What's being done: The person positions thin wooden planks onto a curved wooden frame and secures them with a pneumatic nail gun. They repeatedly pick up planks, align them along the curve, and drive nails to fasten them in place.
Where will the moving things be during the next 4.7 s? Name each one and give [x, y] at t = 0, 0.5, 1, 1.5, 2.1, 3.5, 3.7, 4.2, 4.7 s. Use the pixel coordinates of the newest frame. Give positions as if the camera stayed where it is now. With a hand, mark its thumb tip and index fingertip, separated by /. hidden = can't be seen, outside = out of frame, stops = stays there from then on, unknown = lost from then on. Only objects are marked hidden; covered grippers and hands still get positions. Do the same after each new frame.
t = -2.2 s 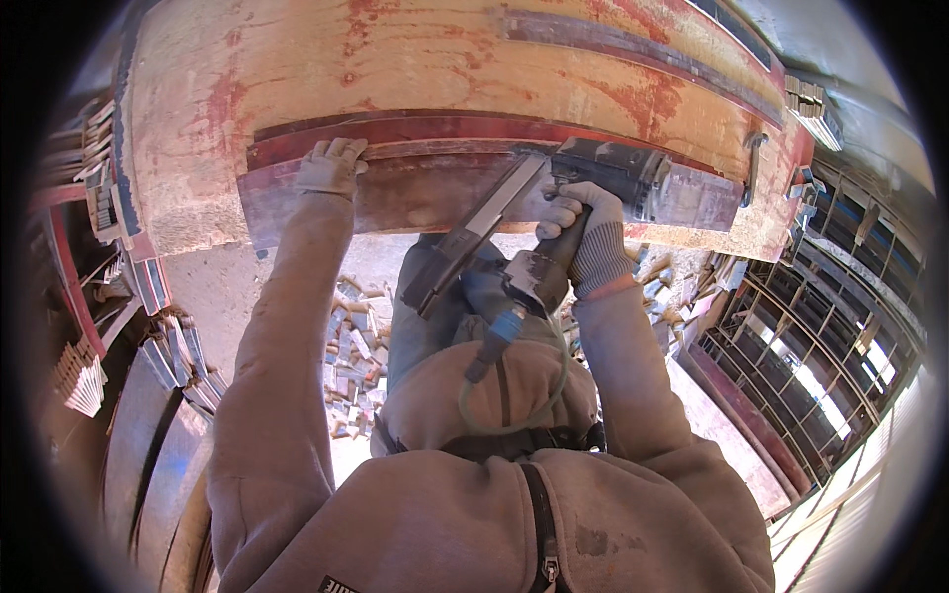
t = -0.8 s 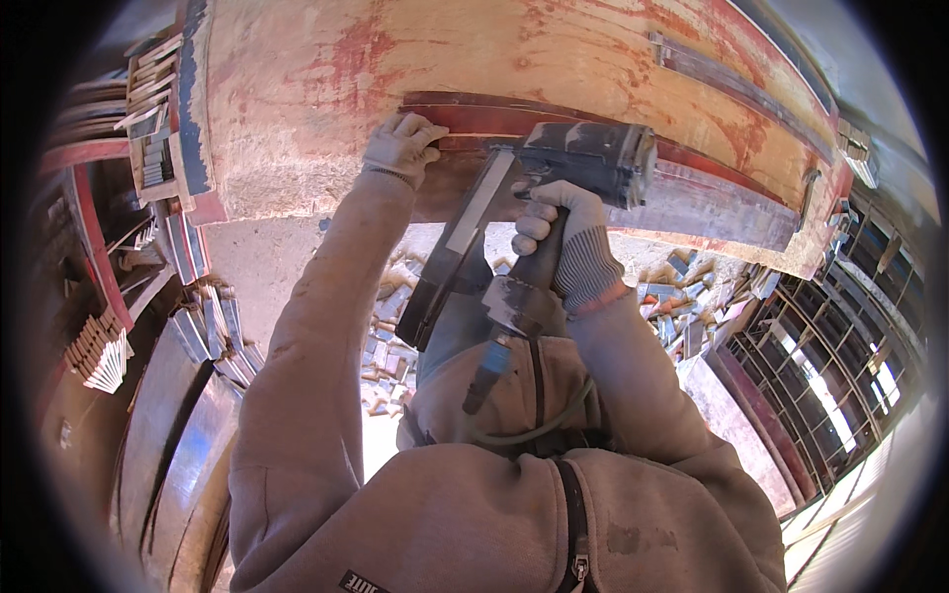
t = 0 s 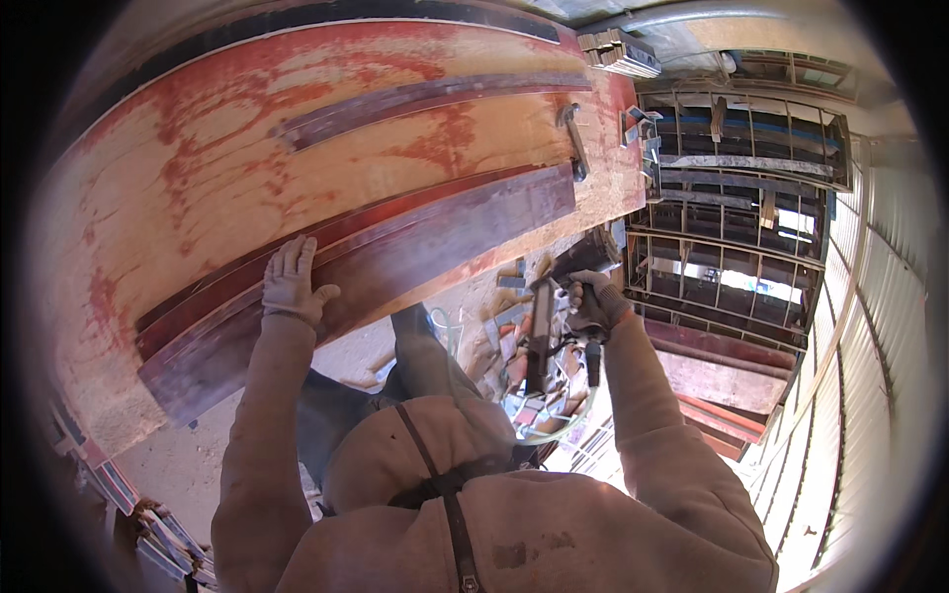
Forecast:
black pneumatic nail gun: [578, 282] [613, 183] [611, 175] [611, 175] [611, 175] [556, 217] [556, 219] [535, 235] [503, 255]
purple-grey curved board assembly: [389, 264] [432, 249] [456, 268] [473, 219] [398, 241] [409, 213] [407, 218] [387, 229] [368, 239]
left hand: [325, 288]/[309, 240] [326, 279]/[325, 253] [355, 309]/[370, 277] [310, 283]/[317, 270] [374, 275]/[380, 226] [405, 284]/[392, 247] [409, 280]/[397, 242] [371, 307]/[347, 275] [354, 318]/[331, 289]
right hand: [573, 273]/[580, 282] [597, 197]/[604, 201] [579, 215]/[573, 215] [585, 179]/[582, 179] [578, 182]/[577, 179] [549, 222]/[553, 226] [547, 222]/[551, 225] [523, 234]/[521, 237] [488, 258]/[483, 258]

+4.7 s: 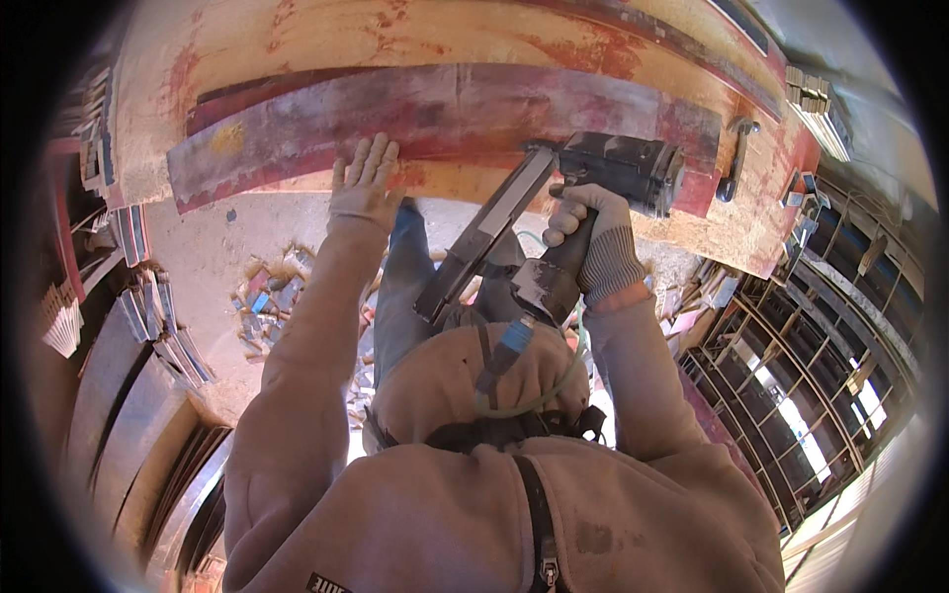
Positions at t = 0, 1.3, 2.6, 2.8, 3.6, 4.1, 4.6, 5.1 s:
black pneumatic nail gun: [587, 199] [385, 206] [210, 211] [225, 204] [713, 285] [762, 211] [754, 220] [754, 220]
claw hammer: [738, 151] [738, 151] [738, 151] [738, 151] [738, 151] [738, 151] [756, 127] [511, 155]
purple-grey curved board assembly: [460, 113] [446, 107] [453, 82] [454, 75] [482, 108] [469, 111] stops
left hand: [401, 184]/[392, 141] [285, 188]/[260, 157] [228, 164]/[235, 173] [230, 161]/[237, 172] [422, 129]/[389, 89] [459, 98]/[423, 64] [450, 96]/[424, 64] [434, 77]/[424, 49]
right hand: [567, 189]/[562, 187] [392, 187]/[397, 196] [250, 196]/[253, 208] [242, 198]/[247, 197] [709, 265]/[705, 275] [750, 208]/[764, 215] [745, 126]/[746, 136] [518, 165]/[520, 147]

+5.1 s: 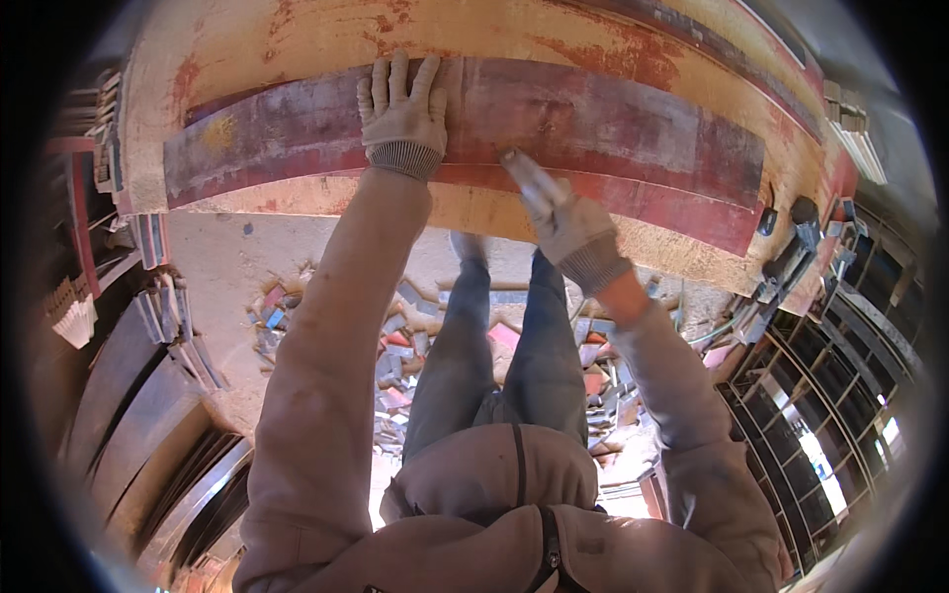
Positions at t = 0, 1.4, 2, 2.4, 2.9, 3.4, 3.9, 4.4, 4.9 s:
claw hammer: [529, 179] [576, 183] [755, 186] [787, 174] stops
purple-grey curved board assembly: [482, 116] [482, 116] [482, 116] [480, 110] [474, 126] [260, 175] [178, 186] [119, 153] [73, 137]
left hand: [441, 86]/[431, 55] [397, 83]/[394, 63] [486, 133]/[453, 96] [531, 194]/[471, 174] [391, 168]/[407, 159] [127, 301]/[146, 292] [89, 250]/[98, 248] [73, 196]/[82, 190] [79, 162]/[82, 162]
right hand: [537, 192]/[540, 169] [576, 194]/[593, 169] [755, 200]/[756, 183] [741, 141]/[744, 148] [791, 241]/[781, 244] [668, 230]/[639, 232] [162, 83]/[165, 95] unknown

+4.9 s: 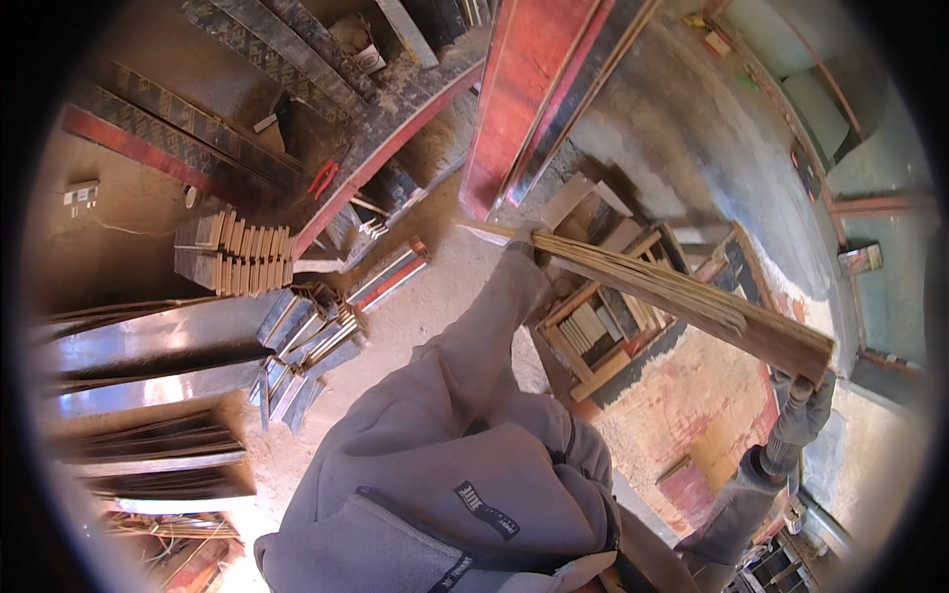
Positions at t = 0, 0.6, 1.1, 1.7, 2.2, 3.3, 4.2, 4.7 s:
purple-grey curved board assembly: [638, 279] [501, 90] [501, 90] [501, 90] hidden hidden hidden hidden
wide red curved board: [690, 489] [690, 489] [690, 489] [690, 489] [697, 498] [712, 583] [690, 501] [680, 514]
left hand: [532, 217]/[535, 226] [453, 241]/[456, 248] [574, 369]/[563, 375] [657, 503]/[651, 502] [700, 516]/[693, 514] [716, 580]/[720, 578] [703, 539]/[702, 533] [703, 524]/[706, 521]
right hand: [805, 383]/[801, 365] [598, 61]/[602, 49] [579, 528]/[578, 527] [586, 591]/[581, 587] [697, 574]/[697, 572] outside [728, 546]/[727, 544] [723, 558]/[726, 553]

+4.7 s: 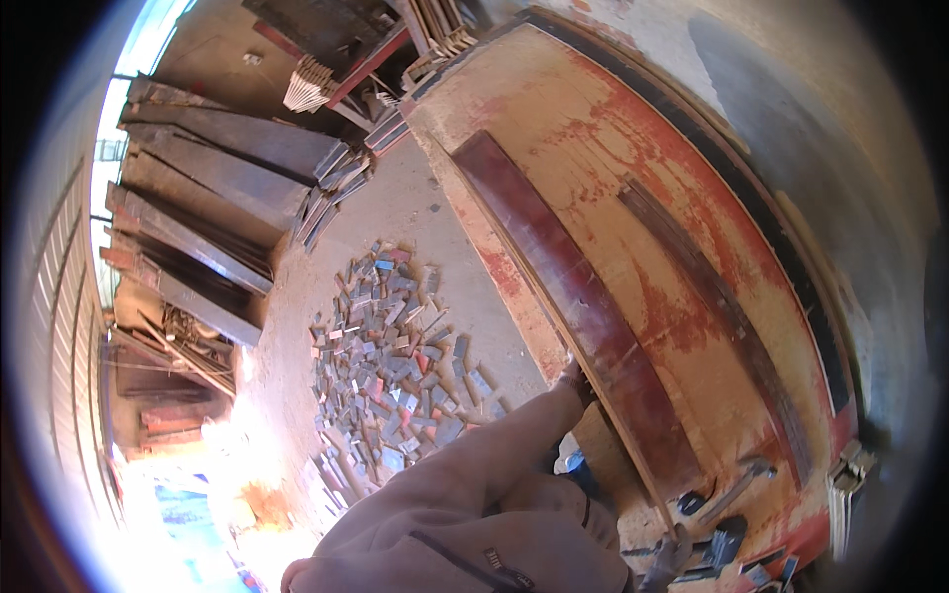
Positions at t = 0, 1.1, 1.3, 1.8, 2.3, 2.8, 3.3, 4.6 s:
wide red curved board: [571, 348] [596, 412] [595, 404] [599, 403] [612, 366] [593, 394] [627, 265] [607, 389]
thin dark red wooden strip: [718, 319] [718, 319] [718, 319] [718, 319] [718, 319] [718, 319] [718, 319] [744, 361]
left hand: [587, 342]/[604, 357] [572, 338]/[583, 348] [551, 337]/[560, 345] [548, 338]/[554, 339] [583, 346]/[585, 328] [515, 296]/[555, 294] [569, 252]/[604, 251] [709, 347]/[732, 335]
right hand: [667, 535]/[678, 528] [657, 533]/[672, 528] [661, 528]/[671, 525] [691, 514]/[685, 511] [705, 517]/[697, 505] [691, 575]/[695, 560] [714, 539]/[742, 529] [783, 491]/[806, 491]

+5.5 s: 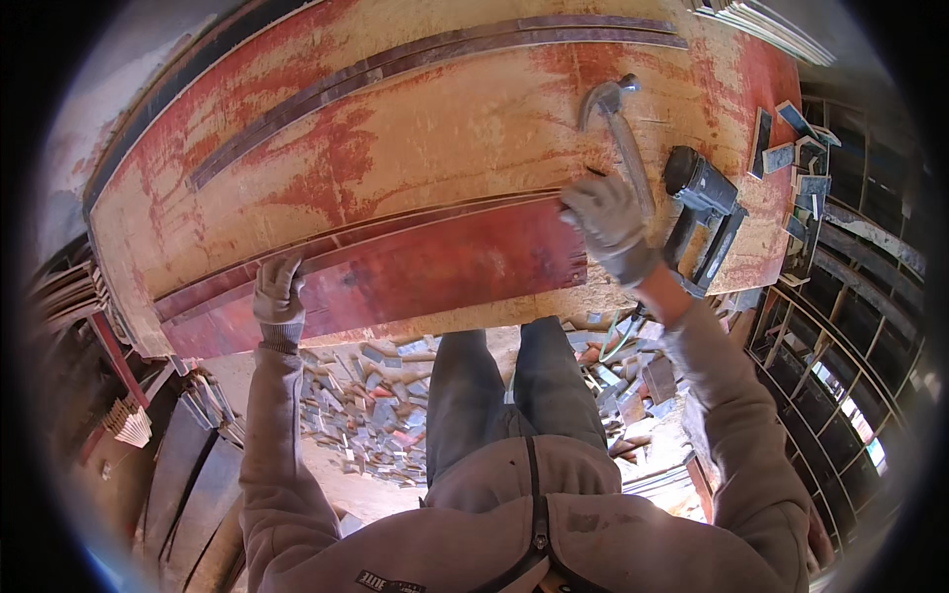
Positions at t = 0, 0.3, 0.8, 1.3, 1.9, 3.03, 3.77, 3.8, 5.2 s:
black pneumatic nail gun: [700, 211] [700, 211] [700, 211] [700, 211] [700, 211] [700, 211] [742, 257] [739, 264] [506, 279]
black tape measure: [608, 215] [608, 215] [631, 216] [579, 318] [674, 209] hidden [616, 230] [616, 230] hidden
left hand: [299, 275]/[298, 250] [298, 284]/[295, 262] [329, 271]/[315, 242] [576, 307]/[560, 266] [454, 236]/[455, 203] [446, 239]/[449, 212] [454, 237]/[455, 212] [453, 236]/[455, 212] [358, 263]/[353, 241]
right hand: [559, 211]/[561, 194] [532, 229]/[536, 199] [611, 241]/[626, 193] [552, 359]/[577, 256] [658, 210]/[667, 211] [589, 211]/[617, 180] [740, 247]/[735, 254] [735, 251]/[733, 260] [524, 258]/[539, 279]

